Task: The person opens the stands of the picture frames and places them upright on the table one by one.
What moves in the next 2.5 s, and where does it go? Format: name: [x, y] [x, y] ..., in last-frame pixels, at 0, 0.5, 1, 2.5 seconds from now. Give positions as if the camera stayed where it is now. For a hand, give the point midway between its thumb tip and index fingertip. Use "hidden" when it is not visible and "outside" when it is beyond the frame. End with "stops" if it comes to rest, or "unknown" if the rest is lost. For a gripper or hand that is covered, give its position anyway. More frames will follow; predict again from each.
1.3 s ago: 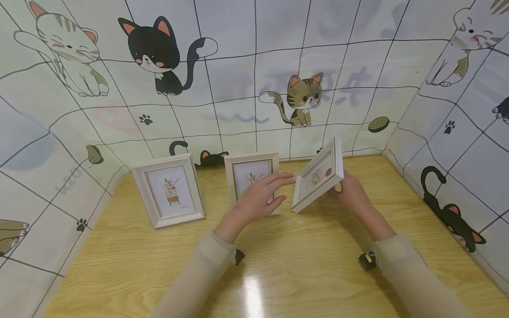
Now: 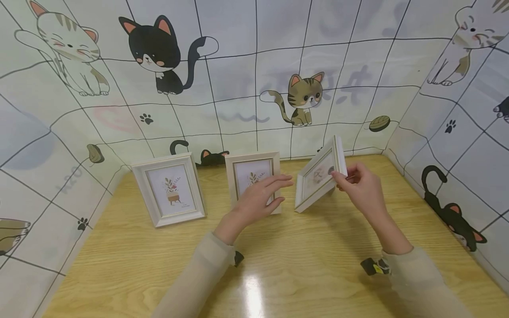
right hand: [341, 175] [350, 170] [359, 161] [353, 170]

